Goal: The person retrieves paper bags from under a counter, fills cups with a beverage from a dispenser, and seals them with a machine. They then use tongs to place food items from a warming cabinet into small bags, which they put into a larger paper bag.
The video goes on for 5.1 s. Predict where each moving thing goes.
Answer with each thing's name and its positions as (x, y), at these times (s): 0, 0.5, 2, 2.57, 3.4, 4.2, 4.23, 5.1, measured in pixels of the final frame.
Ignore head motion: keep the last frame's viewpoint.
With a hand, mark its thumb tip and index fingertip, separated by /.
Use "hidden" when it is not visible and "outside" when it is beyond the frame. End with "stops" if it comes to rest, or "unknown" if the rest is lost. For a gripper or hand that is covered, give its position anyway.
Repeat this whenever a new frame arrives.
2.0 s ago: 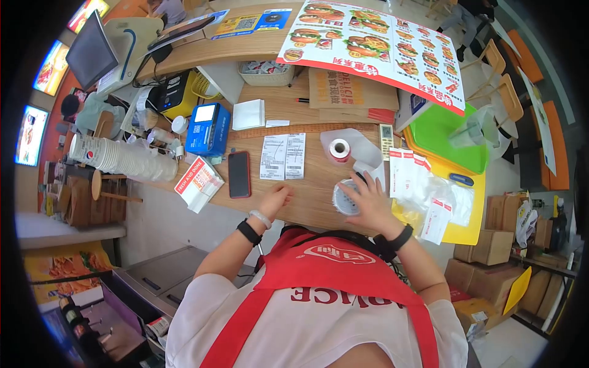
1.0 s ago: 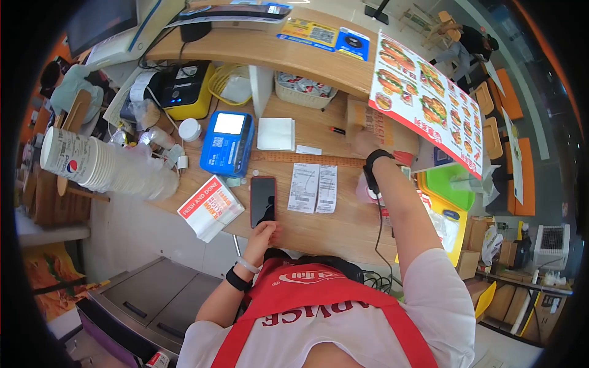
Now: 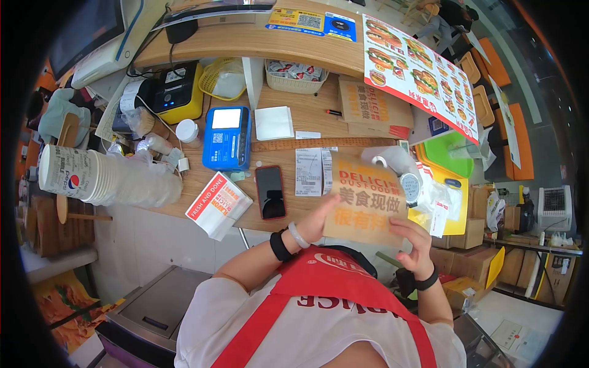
brown paper bag with red sides: (366, 200) (433, 218) (390, 248) (398, 239) (416, 280) (434, 301) (434, 304) (410, 254)
left hand: (336, 193)/(355, 195) (410, 279)/(419, 258) (395, 286)/(387, 279) (392, 274)/(396, 254) (387, 268)/(395, 266) (402, 293)/(417, 276) (406, 286)/(418, 265) (355, 219)/(350, 218)
right hand: (393, 252)/(394, 229) (390, 290)/(401, 257) (387, 298)/(398, 255) (394, 279)/(402, 255) unknown

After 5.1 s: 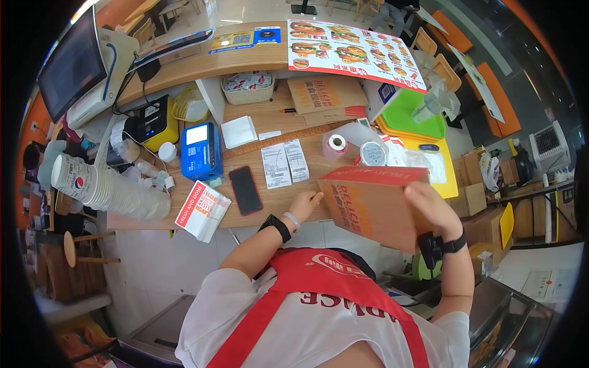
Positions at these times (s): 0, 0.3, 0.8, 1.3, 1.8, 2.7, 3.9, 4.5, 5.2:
brown paper bag with red sides: (375, 206) (369, 182) (343, 174) (342, 175) (345, 181) (350, 181) (355, 182) (359, 186) (350, 161)
short printed receipt: (297, 160) (297, 158) (208, 125) (197, 121) (219, 124) (226, 108) (305, 166) (306, 162) (300, 137)
left hand: (322, 194)/(318, 195) (294, 162)/(290, 164) (207, 131)/(207, 129) (210, 133)/(203, 132) (244, 131)/(237, 126) (240, 120)/(236, 114) (286, 187)/(291, 180) (302, 194)/(310, 173) (298, 205)/(298, 203)
right hand: (403, 199)/(395, 194) (386, 206)/(378, 202) (384, 198)/(381, 184) (372, 205)/(370, 188) (379, 199)/(376, 192) (379, 198)/(377, 192) (381, 200)/(379, 194) (383, 202)/(381, 197) (361, 183)/(357, 176)

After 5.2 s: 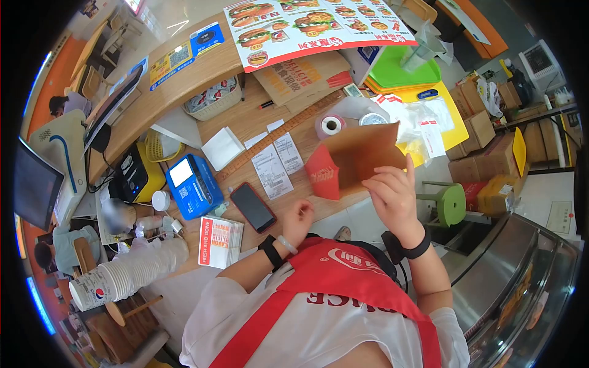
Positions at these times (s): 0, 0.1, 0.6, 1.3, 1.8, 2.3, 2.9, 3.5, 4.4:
brown paper bag with red sides: (354, 161) (354, 158) (392, 177) hidden hidden hidden hidden hidden hidden
glass door of warming cabinet: hidden hidden (524, 352) (524, 352) hidden hidden hidden hidden (553, 288)
small white and red bag of nuggets: hidden hidden outside outside outside outside hidden (551, 266) (528, 246)
left hand: (311, 211)/(311, 208) (332, 226)/(331, 224) (476, 208)/(474, 210) (532, 296)/(530, 299) (551, 281)/(553, 288) unknown
right hand: (374, 187)/(369, 183) (373, 190)/(368, 183) (511, 275)/(516, 272) (514, 328)/(520, 331) (539, 307)/(543, 311) outside unknown

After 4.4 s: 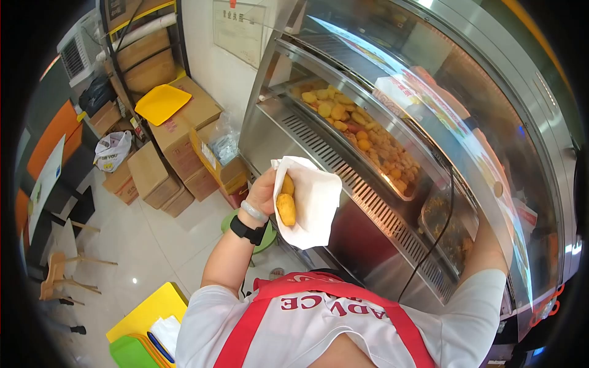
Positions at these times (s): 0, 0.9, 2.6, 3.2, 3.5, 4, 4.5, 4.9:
glass door of warming cabinet: (433, 120) (486, 160) (467, 130) (447, 120) (444, 122) (484, 163) (502, 246) hidden
small white and red bag of nuggets: (306, 202) (479, 128) hidden hidden hidden (474, 167) (474, 167) hidden
small white and red bag of fries: (525, 217) (525, 217) (434, 87) (340, 181) (322, 191) (285, 188) (269, 336) outside
burger in white and yellow wrapper: (396, 92) (396, 92) (396, 92) (396, 92) (401, 94) (330, 160) (301, 323) outside
left hand: (282, 169)/(301, 165) (417, 135)/(412, 80) (357, 106)/(360, 96) (303, 147)/(340, 150) (295, 152)/(323, 160) (251, 192)/(282, 166) outside/(254, 351) outside
right hand: (404, 70)/(406, 61) (497, 159)/(496, 142) (468, 91)/(455, 81) (410, 90)/(408, 85) (410, 84)/(406, 80) (341, 165)/(326, 154) (310, 332)/(289, 316) outside

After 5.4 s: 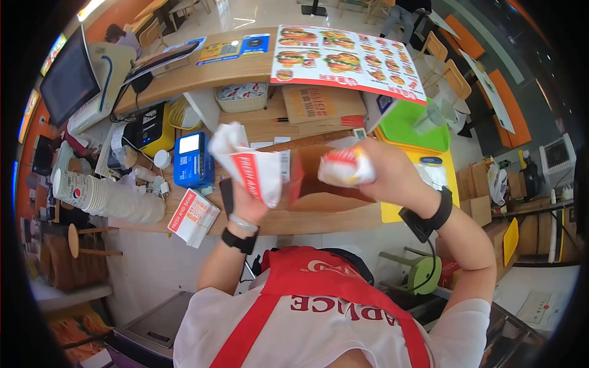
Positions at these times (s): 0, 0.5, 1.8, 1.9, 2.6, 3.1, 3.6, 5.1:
small white and red bag of fries: (248, 166) (320, 199) (350, 189) (340, 193) (332, 186) stops
burger in white and yellow wrapper: (345, 167) hidden (324, 189) (324, 191) (321, 201) stops
flat white and red packet: hidden hidden hidden hidden (412, 205) (396, 238) (379, 268) (379, 268)
left hand: (242, 163)/(265, 159) (280, 174)/(307, 179) (317, 226)/(321, 220) (317, 225)/(322, 219) (345, 245)/(344, 244) (397, 249)/(405, 238) (397, 234)/(410, 220) (397, 222)/(401, 215)
right hand: (363, 180)/(362, 152) (306, 192)/(303, 185) (360, 187)/(362, 181) (359, 191)/(361, 184) (415, 213)/(422, 214) (436, 226)/(438, 225) (418, 289)/(417, 288) (391, 284)/(391, 283)

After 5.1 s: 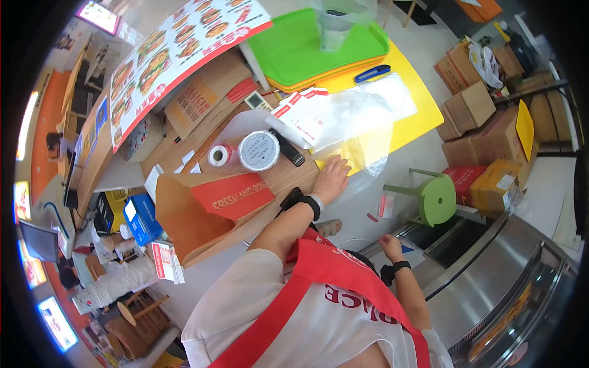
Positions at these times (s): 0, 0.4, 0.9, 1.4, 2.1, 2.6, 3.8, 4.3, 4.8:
brown paper bag with red sides: (210, 212) (210, 212) (210, 212) (210, 212) (210, 212) (208, 204) (221, 237) (211, 223) (215, 198)
small white and red bag of fries: (224, 195) (224, 195) (224, 195) (224, 195) (224, 195) hidden (223, 216) (218, 206) (223, 190)
left hand: (346, 177)/(348, 167) (343, 178)/(346, 170) (343, 178)/(346, 171) (325, 194)/(327, 187) (266, 247)/(263, 242) (228, 238)/(224, 236) (235, 241)/(231, 238) (230, 237)/(227, 235) (224, 227)/(220, 226)
right hand: (381, 241)/(382, 240) (383, 236)/(384, 233) (387, 235)/(388, 233) (373, 213)/(375, 211) (362, 219)/(362, 216) (244, 211)/(248, 200) (246, 251)/(245, 253) (235, 242)/(233, 247) (245, 232)/(247, 232)

